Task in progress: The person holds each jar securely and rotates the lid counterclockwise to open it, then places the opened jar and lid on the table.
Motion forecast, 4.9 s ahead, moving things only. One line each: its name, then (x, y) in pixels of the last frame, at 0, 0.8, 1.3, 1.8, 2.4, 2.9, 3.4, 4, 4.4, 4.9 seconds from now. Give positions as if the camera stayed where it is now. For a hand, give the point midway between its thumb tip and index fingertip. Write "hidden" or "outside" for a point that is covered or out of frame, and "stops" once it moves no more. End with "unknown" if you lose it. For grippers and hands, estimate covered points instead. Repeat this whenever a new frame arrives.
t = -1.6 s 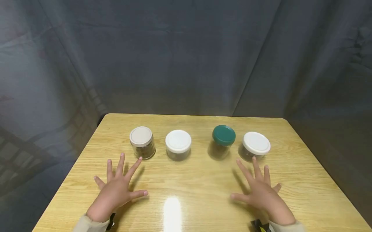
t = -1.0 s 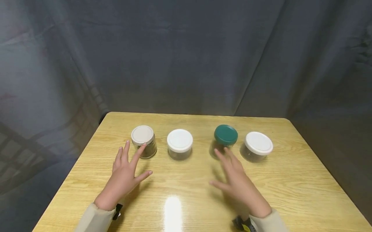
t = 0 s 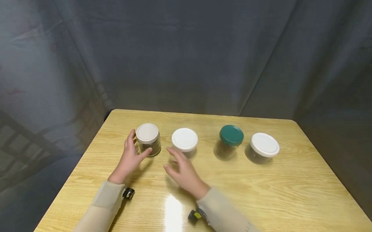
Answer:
clear glass jar with dark contents: (150, 144) (149, 144) (150, 147) (151, 155) (159, 167) (161, 169) stops
beige jar lid: (148, 133) (148, 133) (148, 136) (149, 144) (158, 156) (161, 159) stops
left hand: (142, 139) (143, 139) (143, 142) (144, 152) (153, 161) (157, 160) stops
right hand: (167, 157) (160, 140) (158, 142) (159, 152) (166, 165) (168, 168) stops

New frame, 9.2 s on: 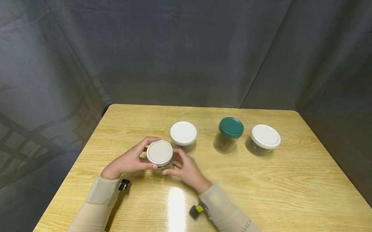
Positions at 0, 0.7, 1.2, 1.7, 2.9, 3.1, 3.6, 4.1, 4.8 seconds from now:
clear glass jar with dark contents: (161, 164) (161, 163) (161, 163) (161, 164) (155, 156) (154, 151) (152, 144) (151, 140) (150, 137)
beige jar lid: (160, 152) (160, 151) (160, 151) (160, 153) (144, 133) (137, 134) (130, 146) (133, 160) (143, 161)
left hand: (160, 155) (160, 155) (160, 152) (162, 162) (142, 132) (137, 131) (131, 138) (136, 152) (144, 156)
right hand: (167, 162) (167, 162) (167, 162) (167, 162) (161, 156) (159, 151) (157, 143) (156, 139) (157, 136)

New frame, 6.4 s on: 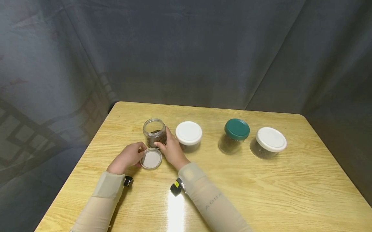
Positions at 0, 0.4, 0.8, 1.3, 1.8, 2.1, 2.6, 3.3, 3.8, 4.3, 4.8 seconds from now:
translucent plastic tub with dark contents: (189, 144) (189, 144) (189, 144) (189, 144) (189, 144) (189, 144) (189, 145) (189, 145) (191, 150) (193, 156) (194, 159)
white plastic lid: (189, 132) (189, 132) (189, 132) (189, 132) (189, 132) (189, 132) (188, 133) (189, 134) (191, 139) (192, 144) (193, 148)
left hand: (146, 154) (146, 155) (146, 154) (147, 147) (168, 150) (175, 144) (182, 138) (184, 140) (186, 145) (188, 151) (188, 155)

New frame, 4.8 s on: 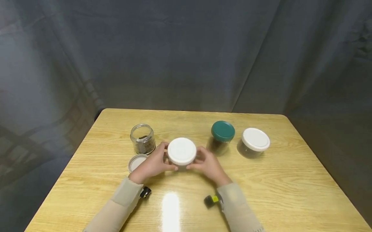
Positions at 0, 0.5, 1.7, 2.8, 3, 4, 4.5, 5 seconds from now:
left hand: (177, 158) (177, 151) (177, 150) (177, 151) (178, 152) (179, 150) (186, 162) (185, 159)

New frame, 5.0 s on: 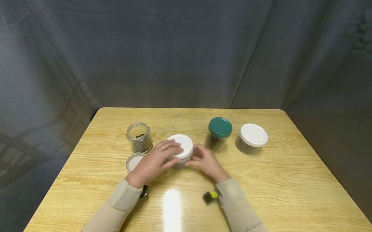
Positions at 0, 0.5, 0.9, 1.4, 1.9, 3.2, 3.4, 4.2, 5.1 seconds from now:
translucent plastic tub with dark contents: (181, 160) (179, 153) (179, 151) (182, 145) (181, 138) (177, 137) stops
white plastic lid: (179, 147) (173, 138) (163, 140) (162, 146) (166, 158) (177, 166) stops
left hand: (182, 157) (173, 142) (164, 136) (158, 136) (162, 146) (169, 157) stops
right hand: (188, 158) (188, 158) (189, 156) (190, 149) (188, 142) (185, 140) (185, 140) (185, 141) (187, 140)

